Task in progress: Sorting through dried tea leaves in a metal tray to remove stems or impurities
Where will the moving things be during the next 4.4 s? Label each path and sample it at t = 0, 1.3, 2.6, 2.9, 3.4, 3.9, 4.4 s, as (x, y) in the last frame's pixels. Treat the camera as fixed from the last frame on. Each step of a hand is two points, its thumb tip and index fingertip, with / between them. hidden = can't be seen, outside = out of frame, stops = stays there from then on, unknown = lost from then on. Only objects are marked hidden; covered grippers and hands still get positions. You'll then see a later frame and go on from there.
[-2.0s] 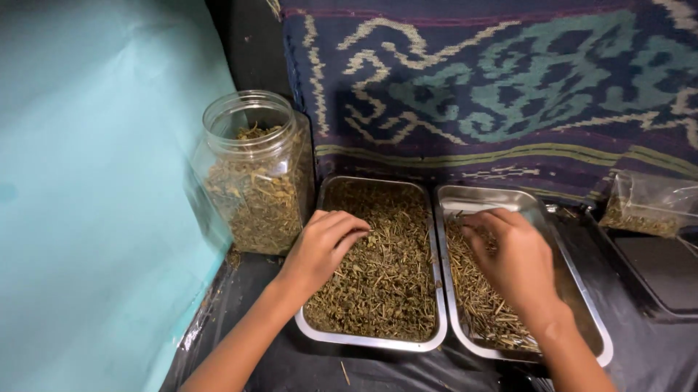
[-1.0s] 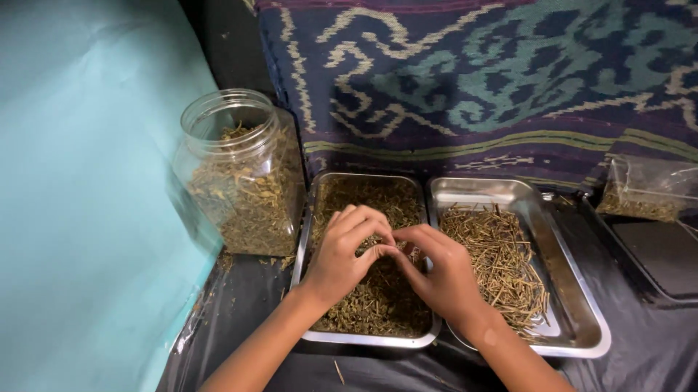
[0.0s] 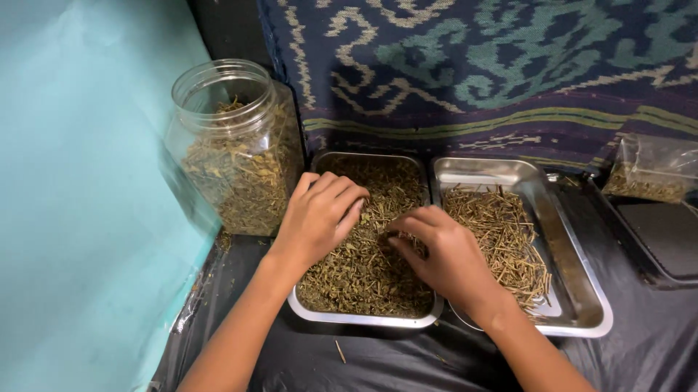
dried tea stem: hidden (391, 213) (426, 197) hidden hidden hidden hidden
small dried tea leaf piece: hidden hidden (384, 209) (389, 213) (395, 219) (399, 213) (330, 153)
left hand: (364, 203)/(363, 198) (380, 211)/(383, 209) (377, 212)/(379, 209) (382, 216)/(384, 212) (388, 221)/(392, 219) (396, 218)/(396, 208) (325, 149)/(328, 161)
right hand: (394, 242)/(391, 229) (397, 226)/(393, 215) (432, 203)/(427, 197) (432, 202)/(432, 187) (400, 222)/(392, 211) (409, 220)/(401, 213) (399, 223)/(392, 214)

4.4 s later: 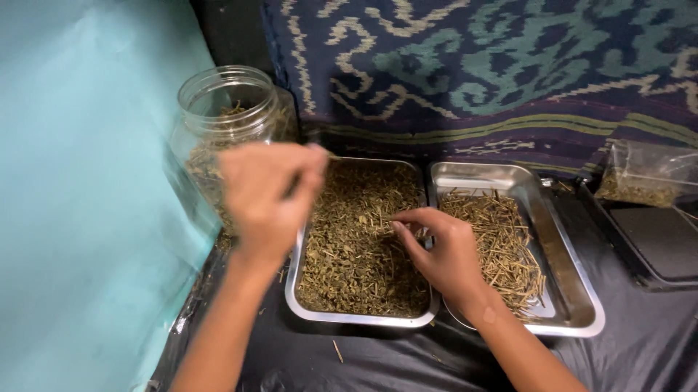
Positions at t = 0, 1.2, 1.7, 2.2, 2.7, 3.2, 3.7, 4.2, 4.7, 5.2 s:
left hand: (324, 152)/(327, 164) (362, 230)/(362, 216) (352, 178)/(358, 172) (258, 114)/(266, 106) (347, 197)/(355, 191) (351, 203)/(357, 198) (351, 204)/(357, 202) (389, 238)/(390, 223) (383, 231)/(385, 226) (379, 228)/(381, 223)
right hand: (396, 225)/(389, 217) (391, 231)/(385, 225) (387, 236)/(383, 230) (388, 238)/(385, 232) (370, 253)/(366, 241) (346, 265)/(348, 252) (352, 265)/(353, 256) (390, 230)/(382, 224) (386, 235)/(377, 222) (389, 235)/(383, 228)

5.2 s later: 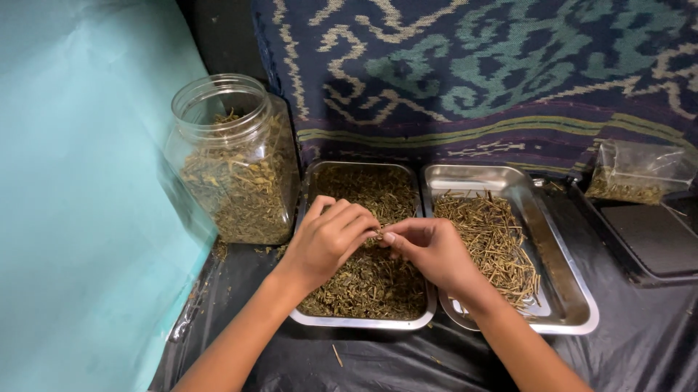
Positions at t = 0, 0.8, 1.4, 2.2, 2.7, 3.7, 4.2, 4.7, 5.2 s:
handful of dried tea leaves: hidden hidden hidden (383, 250) (378, 224) hidden hidden hidden hidden
left hand: (375, 231)/(377, 226) (219, 91)/(231, 90) (339, 272)/(359, 264) (376, 275)/(384, 232) (375, 247)/(386, 198) (372, 215)/(372, 211) (382, 237)/(380, 229) (372, 222)/(370, 220) (361, 218)/(362, 212)
right hand: (385, 238)/(379, 230) (386, 239)/(381, 230) (389, 234)/(385, 228) (403, 217)/(396, 216) (404, 217)/(398, 215) (387, 261)/(386, 247) (392, 238)/(382, 230) (392, 235)/(385, 225) (383, 274)/(386, 262)

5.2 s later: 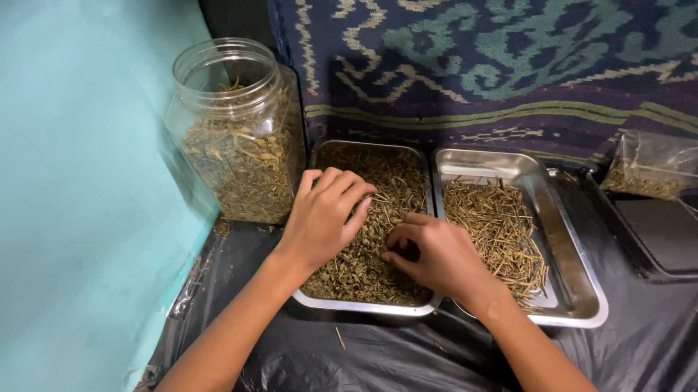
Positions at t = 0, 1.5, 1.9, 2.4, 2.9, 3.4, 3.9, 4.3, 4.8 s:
dried tea stem: hidden (388, 216) (387, 215) (390, 217) (435, 189) hidden hidden hidden hidden
left hand: (370, 200)/(370, 194) (381, 217)/(381, 214) (379, 220)/(382, 213) (382, 221)/(383, 214) (366, 202)/(365, 197) (365, 196)/(359, 200) (371, 209)/(368, 205) (383, 226)/(395, 204) (380, 217)/(389, 214)
right hand: (389, 259)/(393, 247) (393, 227)/(386, 212) (391, 225)/(390, 210) (397, 224)/(393, 215) (440, 194)/(438, 188) (425, 206)/(422, 194) (391, 232)/(387, 221) (393, 227)/(393, 219) (392, 228)/(389, 223)

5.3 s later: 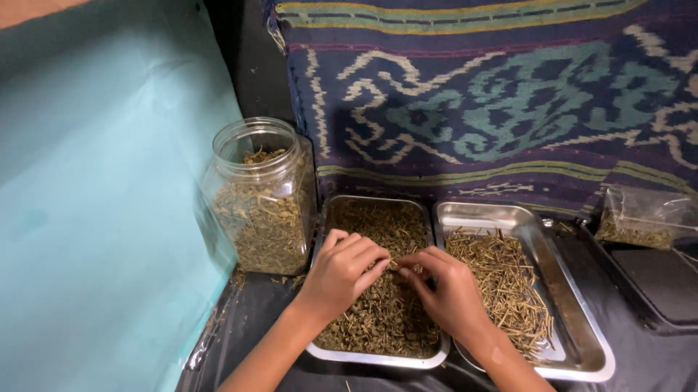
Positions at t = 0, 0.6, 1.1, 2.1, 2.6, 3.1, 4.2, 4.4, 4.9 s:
left hand: (387, 261)/(386, 256) (391, 266)/(396, 251) (368, 248)/(369, 248) (370, 250)/(370, 248) (370, 252)/(370, 249) (370, 251)/(370, 251) (371, 251)/(370, 249) (370, 252)/(371, 249) (395, 269)/(397, 260)
right hand: (400, 273)/(397, 263) (404, 271)/(402, 262) (469, 239)/(469, 239) (414, 342)/(393, 276) (400, 285)/(386, 265) (394, 280)/(399, 275) (387, 305)/(385, 292) (389, 300)/(392, 295) (406, 271)/(405, 267)

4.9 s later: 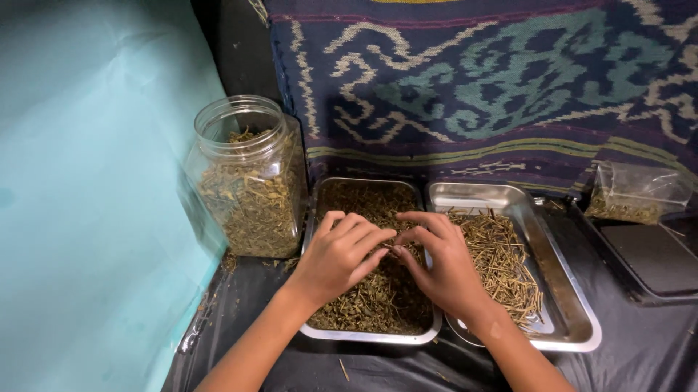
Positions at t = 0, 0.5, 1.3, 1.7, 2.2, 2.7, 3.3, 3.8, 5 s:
left hand: (387, 248)/(389, 239) (380, 244)/(376, 247) (362, 225)/(361, 224) (358, 220)/(352, 224) (361, 225)/(356, 226) (384, 249)/(381, 238) (298, 151)/(299, 168) (325, 178)/(333, 174) (347, 242)/(368, 205)
right hand: (398, 250)/(397, 246) (401, 245)/(396, 240) (444, 225)/(450, 222) (388, 256)/(387, 251) (365, 273)/(362, 262) (389, 251)/(390, 243) (390, 253)/(389, 243) (390, 253)/(389, 247) (396, 248)/(392, 243)

